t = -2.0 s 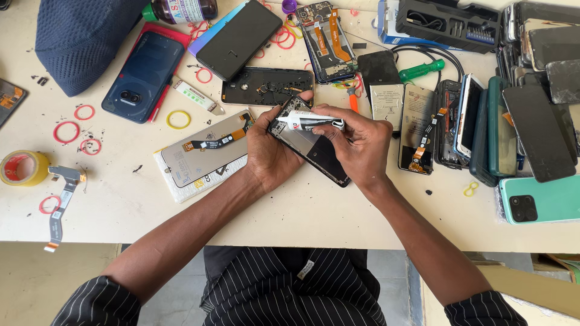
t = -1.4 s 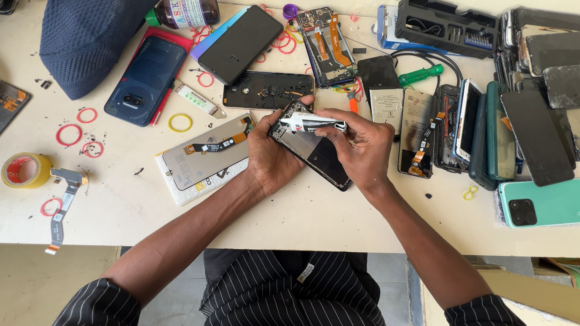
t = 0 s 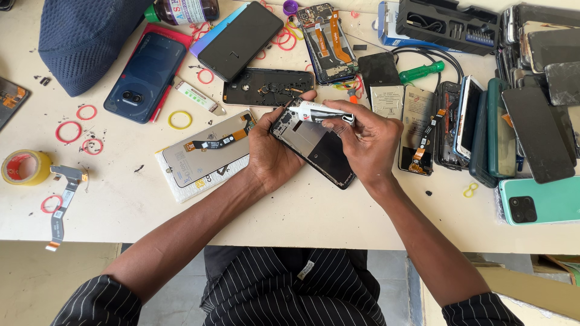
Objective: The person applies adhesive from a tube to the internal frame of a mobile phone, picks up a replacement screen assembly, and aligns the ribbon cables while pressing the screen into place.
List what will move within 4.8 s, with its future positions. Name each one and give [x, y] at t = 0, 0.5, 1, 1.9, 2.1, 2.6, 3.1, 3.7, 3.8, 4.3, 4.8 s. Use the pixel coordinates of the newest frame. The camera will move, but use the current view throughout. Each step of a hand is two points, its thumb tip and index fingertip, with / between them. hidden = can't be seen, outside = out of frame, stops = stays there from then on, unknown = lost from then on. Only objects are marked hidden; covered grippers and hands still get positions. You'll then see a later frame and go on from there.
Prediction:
white and black adhesive tube: [320, 113] [321, 114] [323, 113] [326, 111] [328, 110] stops
right hand: [331, 119]/[330, 100] [334, 121]/[331, 100] [335, 119]/[334, 99] [343, 119]/[336, 97] [347, 120]/[339, 95] [347, 118]/[340, 94] stops

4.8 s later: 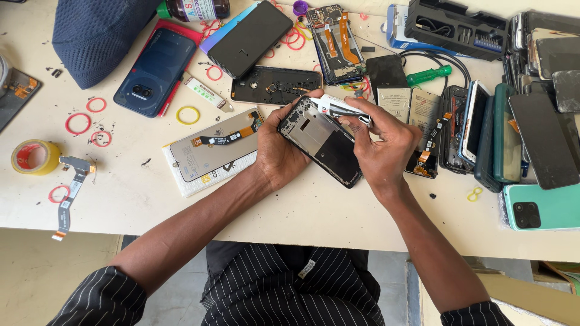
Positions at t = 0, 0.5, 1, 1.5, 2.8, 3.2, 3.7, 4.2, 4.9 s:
black and silver phone frame: [322, 141] [326, 134] [338, 142] [323, 133] [309, 122] [314, 125] stops
white and black adhesive tube: [340, 109] [380, 90] [394, 73] [376, 85] [327, 137] [313, 147] stops
left hand: [291, 105]/[320, 92] [281, 99]/[313, 89] [274, 89]/[317, 111] [287, 94]/[337, 88] [285, 94]/[308, 75] [292, 95]/[314, 74] [294, 101]/[325, 102] [296, 100]/[315, 78] [297, 101]/[316, 81]
right hand: [357, 118]/[353, 95] [386, 93]/[386, 79] [416, 76]/[394, 70] [383, 92]/[386, 71] [335, 142]/[336, 121] [323, 150]/[322, 135] [326, 148]/[325, 132] [328, 148]/[325, 133] [330, 146]/[326, 133]

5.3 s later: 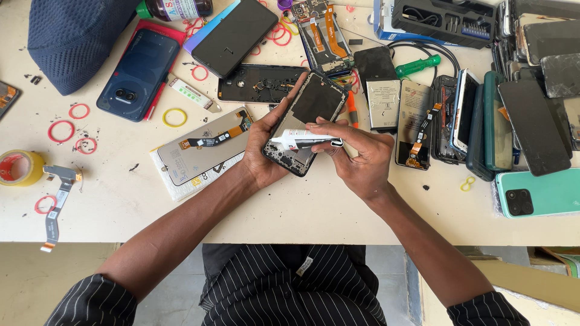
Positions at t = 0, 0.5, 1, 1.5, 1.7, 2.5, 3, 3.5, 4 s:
white and black adhesive tube: [306, 139] [306, 140] [309, 137] [311, 136] [311, 136] [316, 131] [319, 127] stops
left hand: [282, 102]/[308, 99] [284, 100]/[303, 80] [283, 101]/[305, 93] [285, 99]/[306, 81] [286, 99]/[307, 79] [284, 98]/[309, 82] [283, 99]/[312, 87] [283, 95]/[312, 83] [281, 93]/[311, 81]
right hand: [322, 140]/[317, 125] [324, 140]/[317, 126] [327, 138]/[320, 123] [331, 138]/[322, 120] [331, 138]/[322, 121] [336, 134]/[327, 116] [336, 129]/[331, 114] stops

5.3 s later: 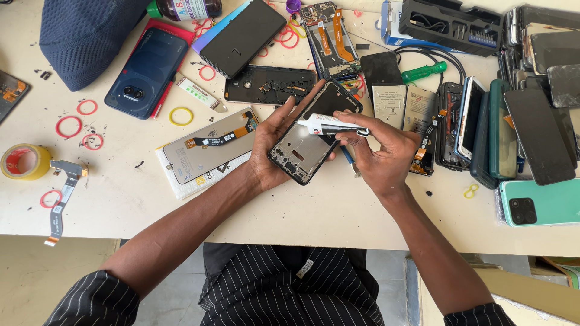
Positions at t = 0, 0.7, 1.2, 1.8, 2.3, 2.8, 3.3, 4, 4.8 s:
white and black adhesive tube: [332, 126] [335, 123] [338, 120] [340, 119] [343, 117] [347, 115] [347, 115] [350, 113] [353, 110]
right hand: [349, 130]/[345, 113] [348, 126]/[348, 110] [349, 124]/[352, 109] [350, 123]/[354, 106] [354, 120]/[357, 103] [361, 120]/[360, 102] [359, 120]/[361, 101] [360, 116]/[364, 100] [362, 115]/[367, 97]

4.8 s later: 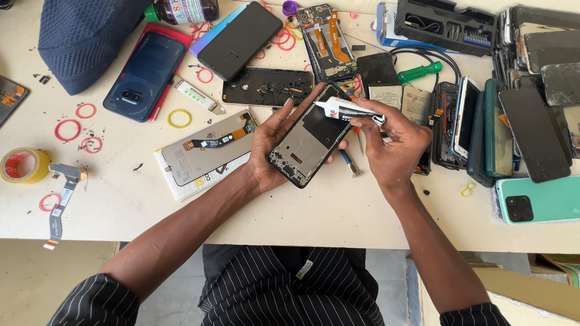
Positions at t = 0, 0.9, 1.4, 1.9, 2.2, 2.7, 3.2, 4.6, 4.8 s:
white and black adhesive tube: [349, 110] [353, 108] [355, 106] [356, 105] [356, 105] [359, 104] [361, 101] [363, 101] [366, 99]
right hand: [359, 115]/[363, 97] [363, 113]/[367, 95] [366, 113]/[369, 94] [367, 111]/[371, 92] [370, 112]/[371, 92] [372, 110]/[373, 90] [374, 108]/[376, 89] [374, 105]/[378, 88] [382, 108]/[381, 85]

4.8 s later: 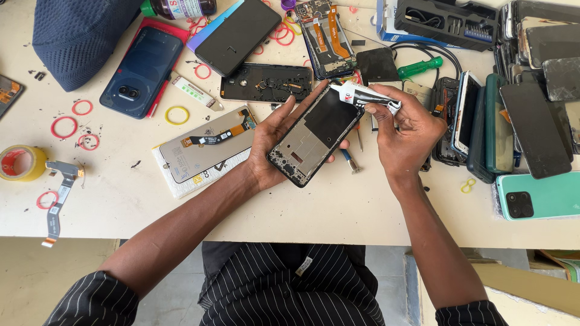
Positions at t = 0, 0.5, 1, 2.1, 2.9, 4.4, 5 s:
white and black adhesive tube: [364, 96] [365, 97] [362, 96] [370, 92] [370, 92] [372, 92] [378, 87]
left hand: [289, 94]/[325, 83] [289, 93]/[327, 83] [288, 93]/[324, 82] [287, 94]/[325, 83] [288, 94]/[326, 84] [288, 94]/[326, 84] [292, 117]/[320, 80]
right hand: [380, 104]/[379, 82] [376, 103]/[380, 84] [376, 102]/[378, 82] [380, 99]/[385, 78] [380, 100]/[385, 79] [382, 102]/[386, 81] [385, 91]/[384, 77]

